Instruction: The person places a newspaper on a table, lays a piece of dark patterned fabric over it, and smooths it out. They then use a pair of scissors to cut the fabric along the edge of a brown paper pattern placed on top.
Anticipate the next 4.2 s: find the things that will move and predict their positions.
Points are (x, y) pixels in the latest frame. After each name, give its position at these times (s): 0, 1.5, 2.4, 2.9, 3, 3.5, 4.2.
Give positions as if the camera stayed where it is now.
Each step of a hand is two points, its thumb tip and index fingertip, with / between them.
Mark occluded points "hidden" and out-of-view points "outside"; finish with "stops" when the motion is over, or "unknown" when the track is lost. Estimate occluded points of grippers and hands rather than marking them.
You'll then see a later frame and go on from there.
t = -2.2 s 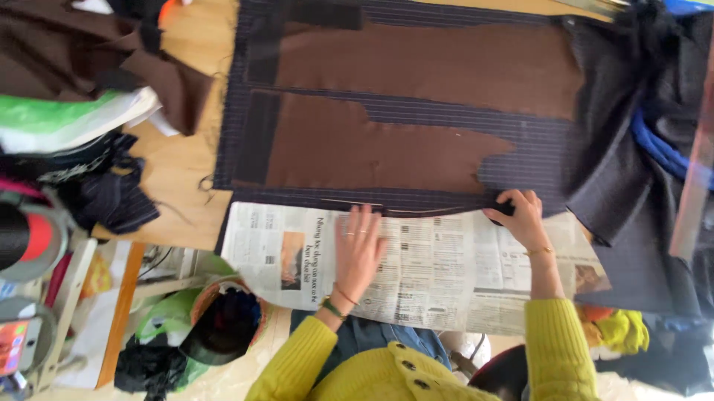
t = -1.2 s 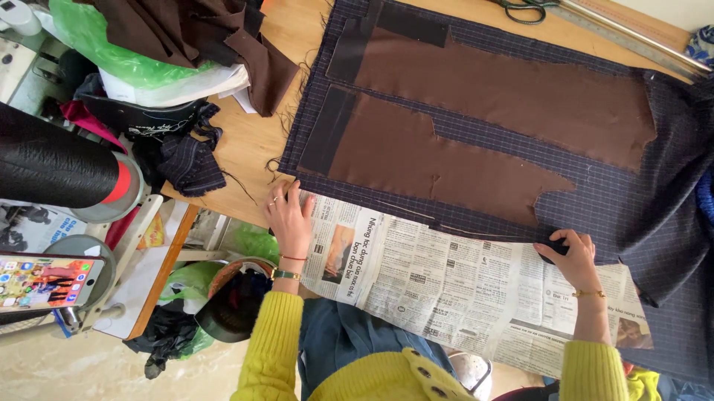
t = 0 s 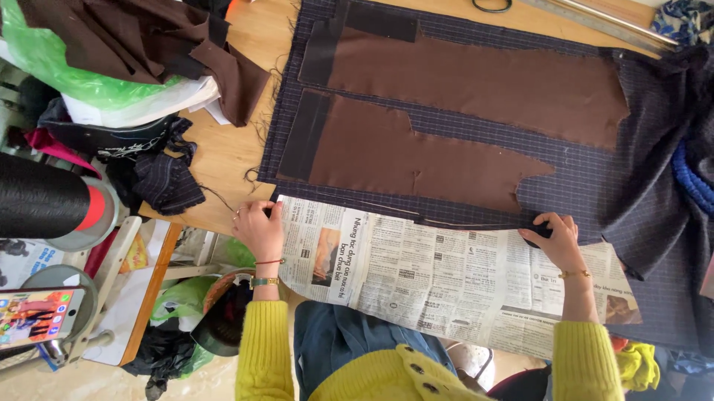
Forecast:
newspaper pattern with dark cut fabric backing: (444, 278) (439, 277) (430, 273) stops
left hand: (280, 203)/(272, 209) (276, 203)/(267, 206) (277, 203)/(274, 201) (323, 211)/(283, 199) (323, 212)/(282, 199) (333, 225)/(283, 199) (332, 224)/(284, 199)

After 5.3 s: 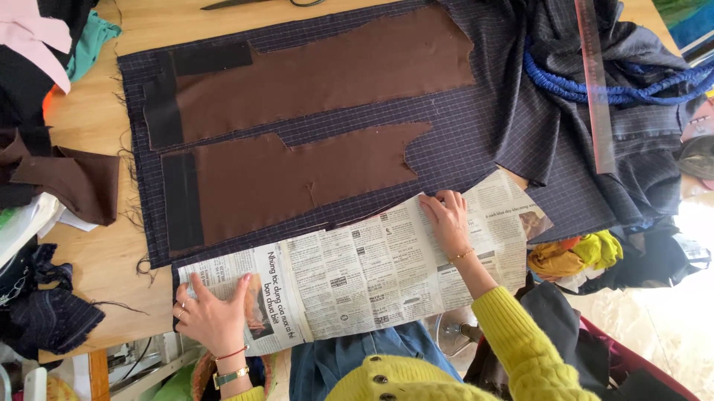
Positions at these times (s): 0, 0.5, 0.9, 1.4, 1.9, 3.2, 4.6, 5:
left hand: (247, 277)/(193, 275) (246, 277)/(191, 275) (238, 277)/(201, 275) (299, 268)/(259, 251) (267, 261)/(217, 257) (329, 246)/(296, 221) stops
right hand: (424, 203)/(421, 197) (424, 203)/(421, 191) (424, 204)/(423, 193) (423, 205)/(425, 200) (426, 205)/(426, 200) (424, 205)/(425, 200) (431, 194)/(429, 187) (413, 153)/(414, 146)

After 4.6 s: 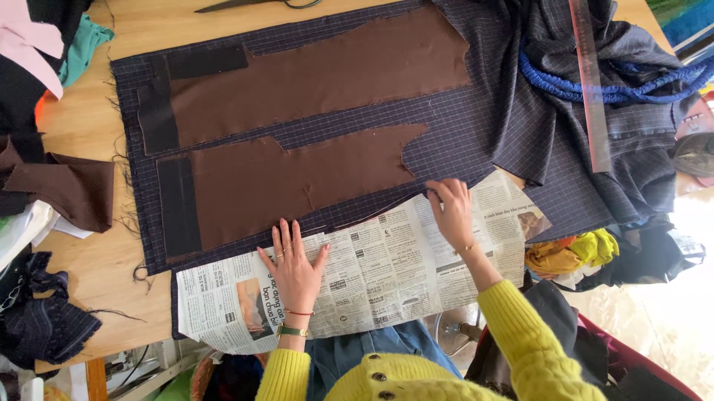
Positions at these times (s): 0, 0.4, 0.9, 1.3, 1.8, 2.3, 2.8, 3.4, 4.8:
right hand: (430, 193)/(427, 187) (411, 153)/(412, 146) (391, 157)/(400, 145) (394, 156)/(402, 144) (397, 154)/(399, 140) (399, 153)/(399, 143) (401, 156)/(401, 147) (418, 132)/(431, 120) (416, 183)/(424, 181)

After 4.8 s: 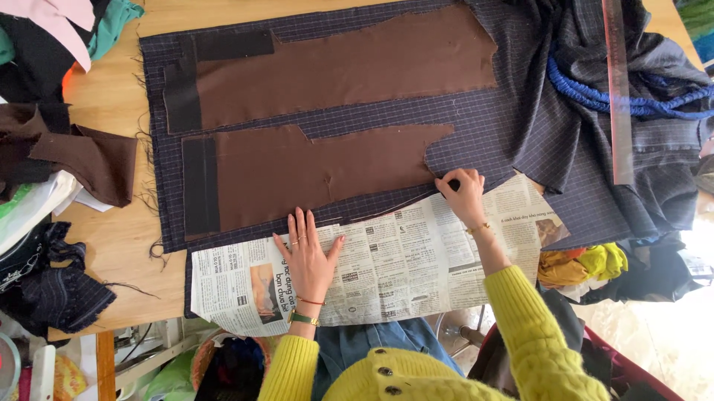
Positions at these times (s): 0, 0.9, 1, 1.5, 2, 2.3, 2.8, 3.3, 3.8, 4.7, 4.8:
left hand: (344, 237)/(311, 213) (344, 237)/(312, 213) (344, 237)/(311, 212) (344, 238)/(311, 213) (343, 238)/(311, 213) (343, 237)/(311, 213) (344, 238)/(311, 214) (322, 238)/(306, 214) (280, 230)/(265, 218) (204, 230)/(196, 239) (203, 231)/(195, 239)
right hand: (434, 181)/(442, 179) (385, 213)/(403, 186) (386, 212)/(403, 184) (389, 206)/(410, 178) (388, 206)/(409, 179) (389, 206)/(406, 179) (367, 218)/(373, 190) (321, 234)/(315, 206) stops

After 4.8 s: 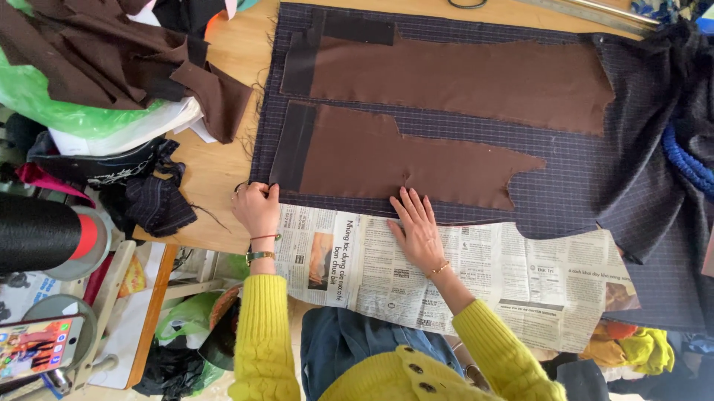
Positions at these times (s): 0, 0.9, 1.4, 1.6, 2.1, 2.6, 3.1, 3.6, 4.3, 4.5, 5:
left hand: (276, 188)/(267, 192) (471, 219)/(472, 203) (479, 221)/(480, 196) (491, 239)/(491, 218) (428, 185)/(419, 175) (451, 195)/(445, 188) (493, 241)/(496, 226) (426, 196)/(426, 185) (284, 206)/(264, 196) (278, 209)/(261, 194) (402, 230)/(393, 204)
right hand: (387, 222)/(390, 197) (391, 225)/(391, 200) (384, 230)/(386, 205) (386, 224)/(389, 201) (394, 231)/(401, 204) (398, 234)/(401, 209) (389, 224)/(393, 206) (398, 232)/(404, 205) (389, 220)/(400, 198) (388, 220)/(399, 198) (399, 217)/(402, 197)

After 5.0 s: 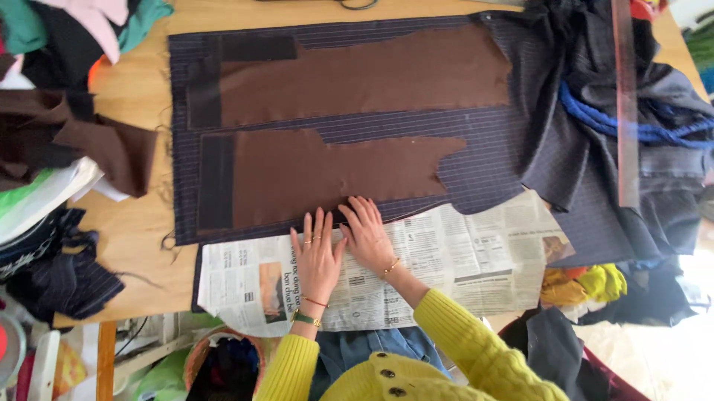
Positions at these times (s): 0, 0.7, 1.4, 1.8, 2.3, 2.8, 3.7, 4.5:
left hand: (346, 239)/(331, 216) (347, 239)/(332, 214) (346, 239)/(332, 214) (335, 239)/(326, 218) (299, 248)/(271, 233) (232, 257)/(213, 249) (226, 256)/(198, 256) (220, 256)/(213, 277)
right hand: (340, 227)/(339, 206) (431, 222)/(423, 205) (428, 219)/(427, 203) (422, 221)/(427, 203) (423, 221)/(426, 203) (422, 221)/(427, 203) (429, 218)/(449, 200) (449, 227)/(465, 215)

